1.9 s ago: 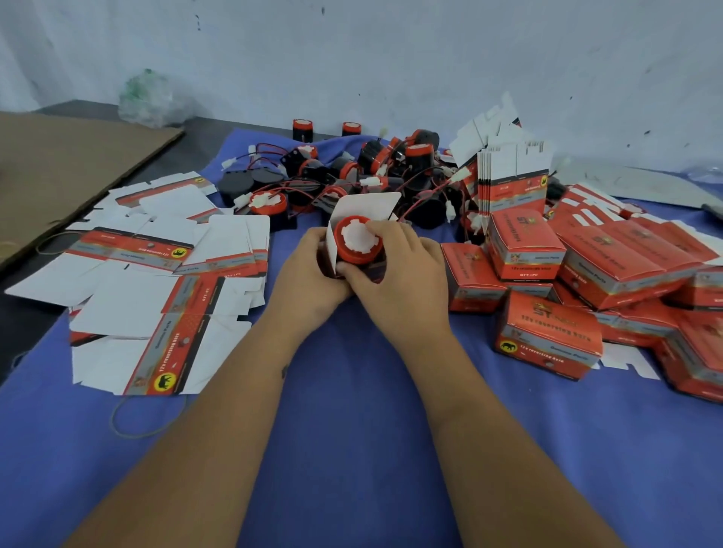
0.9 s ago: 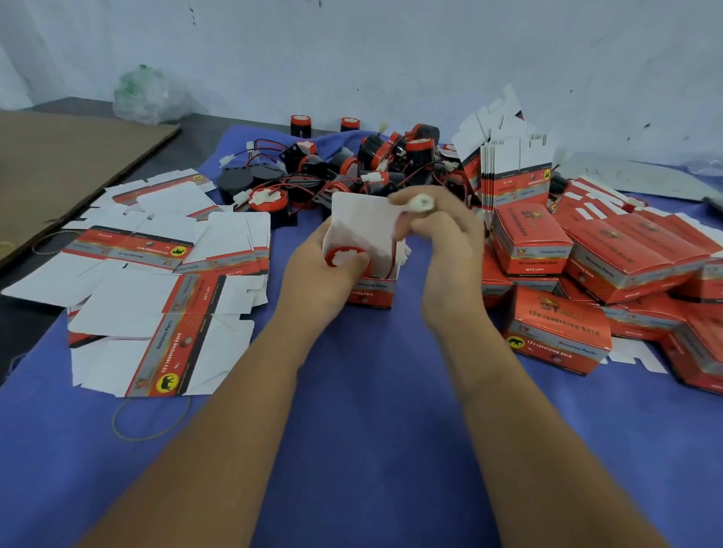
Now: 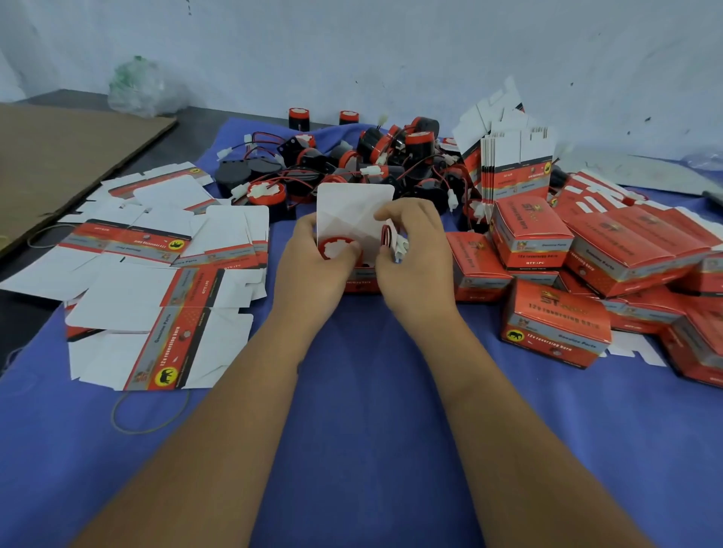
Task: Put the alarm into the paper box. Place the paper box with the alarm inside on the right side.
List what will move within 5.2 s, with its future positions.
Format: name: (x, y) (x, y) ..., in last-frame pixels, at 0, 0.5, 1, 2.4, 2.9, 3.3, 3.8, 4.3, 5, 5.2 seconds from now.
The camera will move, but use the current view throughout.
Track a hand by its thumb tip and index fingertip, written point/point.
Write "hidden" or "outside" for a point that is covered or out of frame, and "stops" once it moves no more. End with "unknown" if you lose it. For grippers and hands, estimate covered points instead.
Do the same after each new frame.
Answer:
red paper box: (356, 258) (355, 261) (354, 263) (358, 258) (364, 254) (367, 252) (453, 162) (519, 199) (616, 253) (616, 253)
red paper box: (171, 328) (171, 328) (171, 328) (171, 328) (171, 328) (171, 328) (171, 328) (171, 328) (171, 328) (201, 311)
left hand: (352, 244)/(333, 213) (332, 239)/(341, 214) (302, 247)/(331, 220) (345, 248)/(351, 229) (354, 257)/(362, 241) (353, 255)/(364, 247) (338, 251)/(358, 236) (351, 256)/(370, 260) (285, 235)/(274, 217) (278, 206)/(288, 192)
right hand: (389, 252)/(377, 218) (370, 248)/(374, 209) (386, 238)/(372, 245) (375, 251)/(376, 242) (380, 251)/(370, 240) (384, 260)/(372, 260) (442, 189)/(476, 161) (552, 185)/(575, 149) (326, 243)/(320, 218) (296, 282)/(289, 261)

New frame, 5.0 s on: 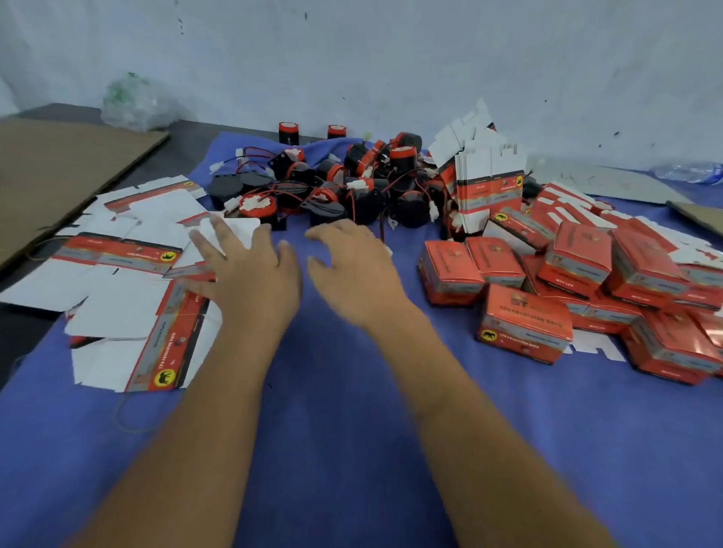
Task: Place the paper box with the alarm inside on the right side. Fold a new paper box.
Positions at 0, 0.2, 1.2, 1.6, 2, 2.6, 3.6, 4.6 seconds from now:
red paper box: (166, 332) (195, 316) (325, 247) (329, 216) (340, 239) (341, 240) (331, 249) (342, 250)
red paper box: hidden (201, 295) (201, 278) stops
left hand: (277, 246)/(266, 229) (271, 220)/(279, 206) (293, 218)/(283, 195) (352, 246)/(290, 174) (361, 254)/(335, 186) (349, 230)/(341, 207) (307, 206)/(320, 196) (318, 228)/(328, 196)
right hand: (315, 253)/(309, 230) (288, 289)/(281, 269) (357, 257)/(358, 259) (360, 248)/(363, 265) (362, 250)/(365, 263) (362, 220)/(364, 206) (352, 242)/(347, 225) (358, 247)/(349, 218)

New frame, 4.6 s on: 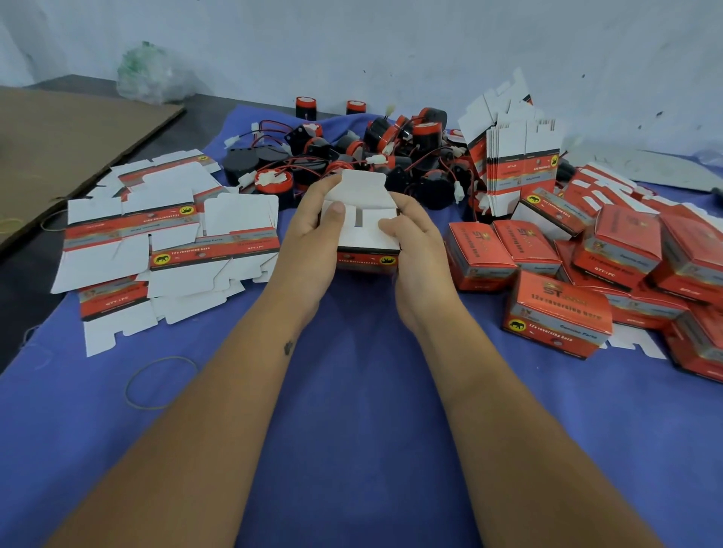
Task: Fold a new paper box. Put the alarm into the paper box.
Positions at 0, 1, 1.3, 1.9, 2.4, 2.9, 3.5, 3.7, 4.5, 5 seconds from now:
red paper box: (361, 228) (364, 234) (364, 236) (363, 227) (308, 196) (309, 200) (311, 194) (309, 193) (333, 205) (353, 220)
red and black wired alarm: (389, 181) (389, 181) (389, 181) (389, 181) (389, 181) (385, 208) (375, 215) (370, 234) (385, 190) (352, 229)
left hand: (336, 204)/(348, 169) (348, 215)/(352, 189) (350, 222)/(355, 194) (361, 198)/(358, 190) (304, 183)/(288, 198) (290, 181)/(296, 191) (284, 180)/(295, 191) (282, 181)/(290, 191) (365, 228)/(310, 186) (361, 253)/(345, 210)
right hand: (378, 226)/(371, 194) (384, 224)/(378, 206) (379, 235)/(378, 208) (392, 213)/(394, 199) (360, 260)/(369, 248) (394, 266)/(384, 251) (368, 255)/(382, 205) (369, 247)/(386, 199) (388, 215)/(400, 160) (357, 241)/(357, 225)

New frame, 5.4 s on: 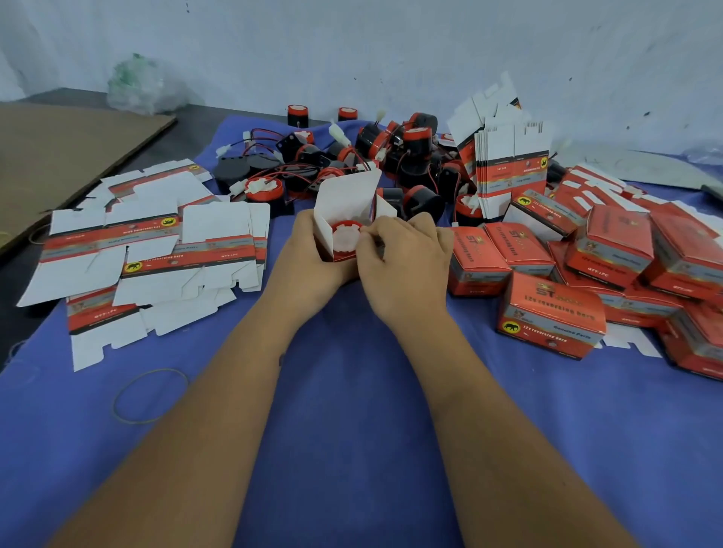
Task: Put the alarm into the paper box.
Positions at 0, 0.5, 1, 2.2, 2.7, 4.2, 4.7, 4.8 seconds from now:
red paper box: (348, 229) (342, 243) (360, 260) (343, 245) (354, 252) (350, 247) (344, 253) (343, 254)
red and black wired alarm: (346, 238) (334, 239) (351, 256) (334, 250) stops
left hand: (366, 256)/(335, 215) (334, 228)/(335, 202) (360, 238)/(347, 210) (357, 252)/(353, 222) (366, 229)/(343, 209) (350, 235)/(322, 208) (314, 217)/(338, 220) (308, 219)/(344, 221)
right hand: (368, 229)/(368, 245) (371, 225)/(363, 215) (403, 203)/(399, 197) (353, 219)/(345, 208) (387, 190)/(355, 194) (370, 243)/(371, 241) (371, 235)/(354, 244) (373, 238)/(354, 237)

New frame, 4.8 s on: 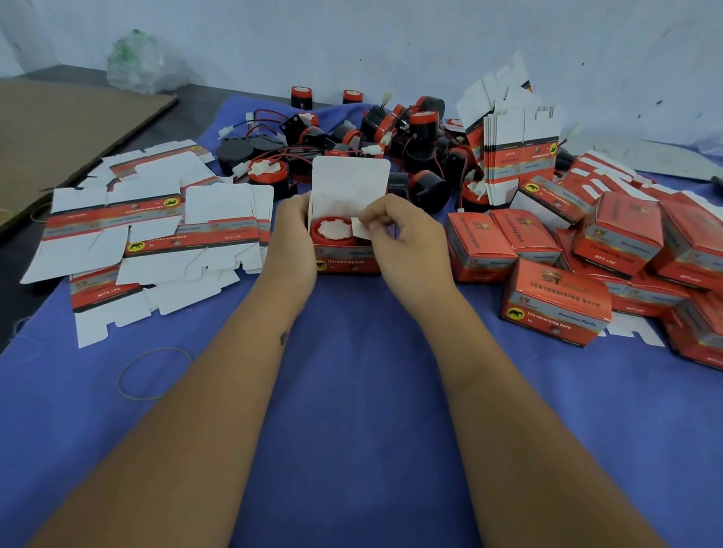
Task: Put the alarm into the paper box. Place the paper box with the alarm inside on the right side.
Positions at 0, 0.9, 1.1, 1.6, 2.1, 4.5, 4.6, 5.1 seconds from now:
red paper box: (348, 237) (355, 236) (358, 230) (359, 233) (356, 234) (554, 218) stops
red paper box: (191, 236) (191, 236) (191, 236) (191, 236) (191, 236) (206, 235) (225, 237) (321, 257)
left hand: (313, 201)/(349, 204) (345, 222)/(349, 201) (339, 228)/(345, 190) (341, 233)/(356, 199) (333, 223)/(350, 200) (317, 250)/(307, 231) (326, 238)/(324, 216) (288, 221)/(292, 209)
right hand: (379, 222)/(359, 220) (372, 236)/(363, 227) (366, 243)/(364, 223) (366, 231)/(364, 217) (382, 223)/(376, 208) (442, 204)/(462, 169) (393, 224)/(396, 177) (308, 292)/(316, 246)

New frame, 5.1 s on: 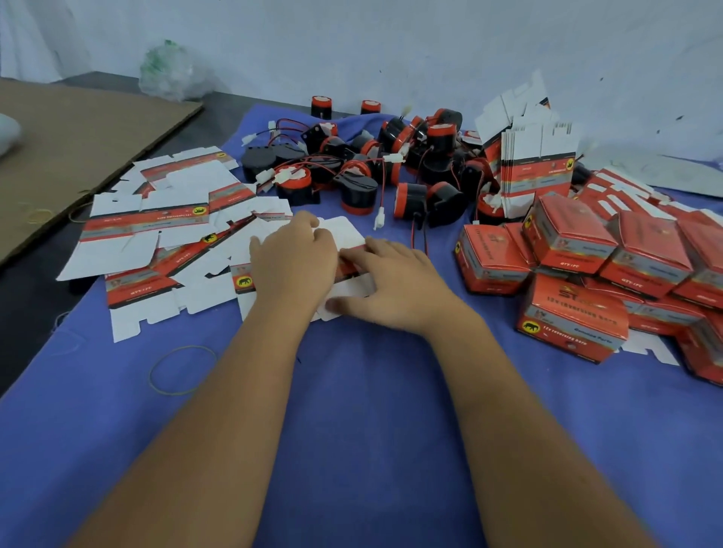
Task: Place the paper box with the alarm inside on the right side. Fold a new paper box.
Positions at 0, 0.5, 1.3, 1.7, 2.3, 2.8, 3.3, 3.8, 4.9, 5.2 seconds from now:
red paper box: (339, 264) (330, 234) (353, 212) (383, 229) (406, 227) (384, 225) (379, 226) (383, 229) (387, 238) (383, 235)
flat red and white box blank: (249, 279) (264, 272) stops
left hand: (309, 228)/(313, 217) (268, 213)/(284, 225) (314, 224)/(326, 186) (365, 212)/(336, 162) (415, 250)/(395, 181) (377, 196)/(373, 183) (325, 173)/(367, 178) (353, 205)/(367, 177) (369, 219)/(385, 199) (370, 227)/(367, 176)
right hand: (326, 298)/(334, 253) (356, 249)/(351, 242) (382, 247)/(374, 215) (421, 205)/(409, 192) (463, 211)/(438, 214) (395, 209)/(395, 199) (395, 228)/(394, 207) (408, 199)/(390, 195) (400, 225)/(388, 206) (390, 235)/(386, 208)

